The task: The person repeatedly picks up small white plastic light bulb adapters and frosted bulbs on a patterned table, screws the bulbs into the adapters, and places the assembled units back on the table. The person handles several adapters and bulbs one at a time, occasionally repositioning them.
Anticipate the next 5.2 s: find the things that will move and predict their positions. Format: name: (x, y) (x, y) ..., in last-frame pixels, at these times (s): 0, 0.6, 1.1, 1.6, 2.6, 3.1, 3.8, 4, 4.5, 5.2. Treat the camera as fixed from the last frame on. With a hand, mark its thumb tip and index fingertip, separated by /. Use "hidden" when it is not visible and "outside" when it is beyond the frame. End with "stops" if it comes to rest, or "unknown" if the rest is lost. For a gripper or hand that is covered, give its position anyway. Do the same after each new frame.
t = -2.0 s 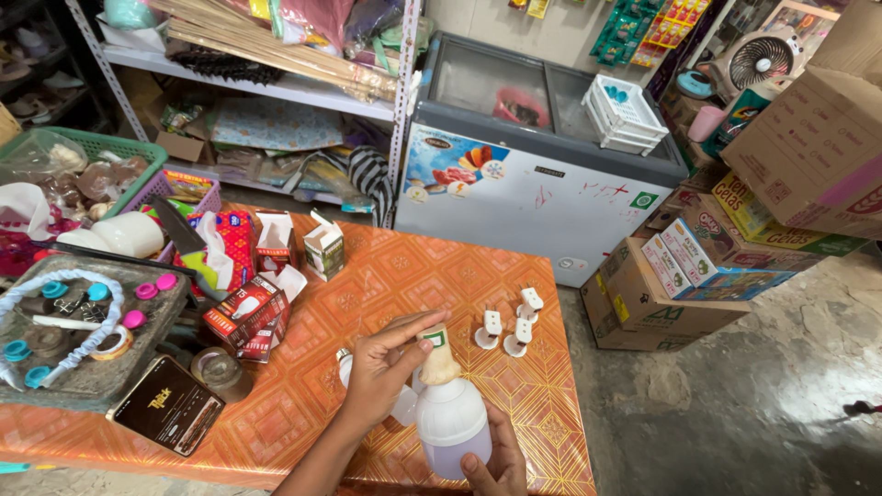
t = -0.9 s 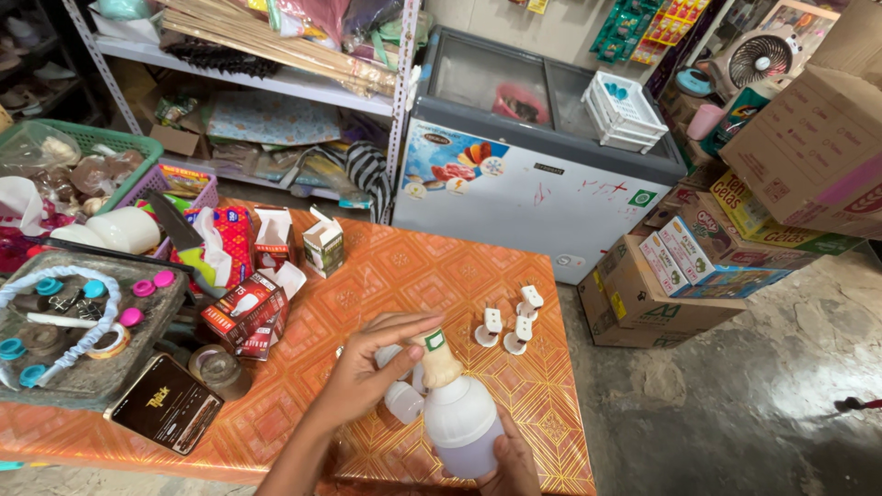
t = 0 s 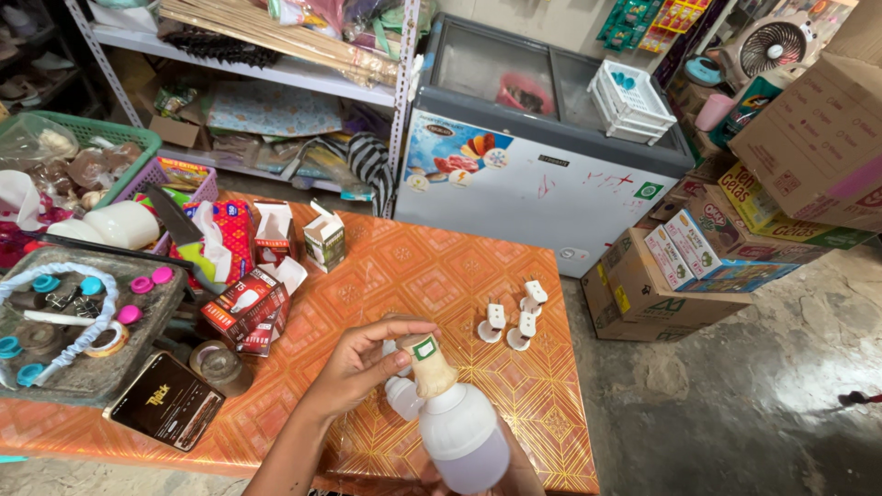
large frosted light bulb: (463, 435) (460, 432) (454, 430) (452, 436) (447, 433) (452, 425) (449, 425) (453, 432) (460, 444) (473, 413)
beige plug-in bulb adapter: (430, 366) (431, 363) (433, 366) (430, 370) (428, 366) (427, 362) (422, 364) (427, 369) (430, 382) (451, 344)
left hand: (409, 356)/(428, 330) (409, 356)/(428, 328) (413, 359)/(430, 330) (409, 363)/(427, 327) (409, 360)/(422, 322) (404, 355)/(417, 321) (403, 360)/(416, 326) (407, 365)/(418, 330) (405, 387)/(412, 332) (400, 341)/(400, 302)
right hand: (509, 412)/(443, 412) (507, 413)/(438, 417) (454, 475)/(482, 400) (489, 433)/(450, 407) (495, 423)/(432, 419) (449, 472)/(479, 406) (447, 468)/(466, 397) (466, 470)/(466, 408) (499, 462)/(450, 429) (508, 405)/(437, 424)

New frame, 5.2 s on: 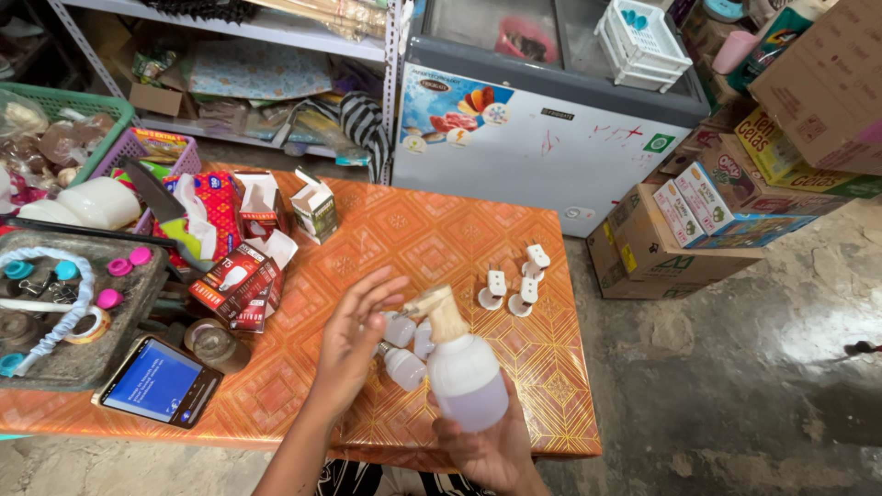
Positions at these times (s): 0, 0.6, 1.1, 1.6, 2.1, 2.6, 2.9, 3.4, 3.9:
large frosted light bulb: (466, 380) (410, 268) (399, 269) stops
beige plug-in bulb adapter: (440, 313) (372, 243) (360, 245) (359, 240) (368, 241) stops
white plug-in bulb adapter: (524, 296) (524, 296) (524, 296) (524, 296) (523, 296) (522, 296) (526, 293) (417, 411) (359, 399)
left hand: (387, 311)/(387, 270) (325, 372)/(325, 350) (252, 388)/(230, 375) (190, 371)/(155, 378) (234, 370)/(196, 389) (364, 363)/(342, 343) (385, 369)/(378, 343) (413, 407)/(414, 377) (348, 398)/(342, 367)
right hand: (503, 369)/(431, 391) (434, 257)/(422, 262) (422, 252)/(409, 262) (423, 255)/(422, 261) (475, 266)/(476, 249) (516, 300)/(526, 275) (523, 297)/(531, 279) (430, 412)/(424, 384) (401, 386)/(410, 354)

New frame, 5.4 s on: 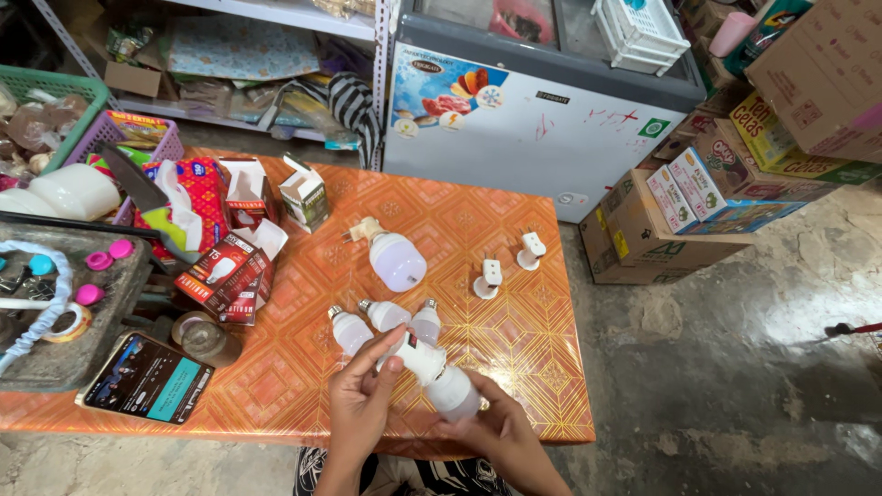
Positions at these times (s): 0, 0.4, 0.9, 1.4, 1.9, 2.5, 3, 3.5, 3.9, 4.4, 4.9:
white plug-in bulb adapter: (418, 357) (422, 364) (421, 363) (417, 415) (368, 284) (392, 170) (443, 176) (458, 175) (458, 176) (458, 170) (447, 188)
small frosted light bulb: (452, 393) (463, 402) (454, 409) hidden hidden (485, 272) (538, 241) (507, 202) (492, 223) (501, 213) (500, 212)
left hand: (400, 359)/(402, 328) (404, 364)/(408, 335) (403, 363)/(404, 334) (389, 360)/(397, 347) (372, 285)/(357, 260) (393, 172)/(377, 147) (436, 183)/(424, 153) (449, 190)/(441, 157) (443, 183)/(442, 154) (441, 182)/(434, 150) (436, 188)/(426, 165)
right hand: (462, 414)/(453, 377) (489, 387)/(452, 398) (473, 403)/(466, 378) (449, 355)/(448, 346) (617, 277)/(604, 270) (479, 272)/(494, 251) (538, 253)/(556, 224) (507, 219)/(529, 184) (498, 231)/(506, 206) (498, 225)/(524, 194) (488, 226)/(522, 188)

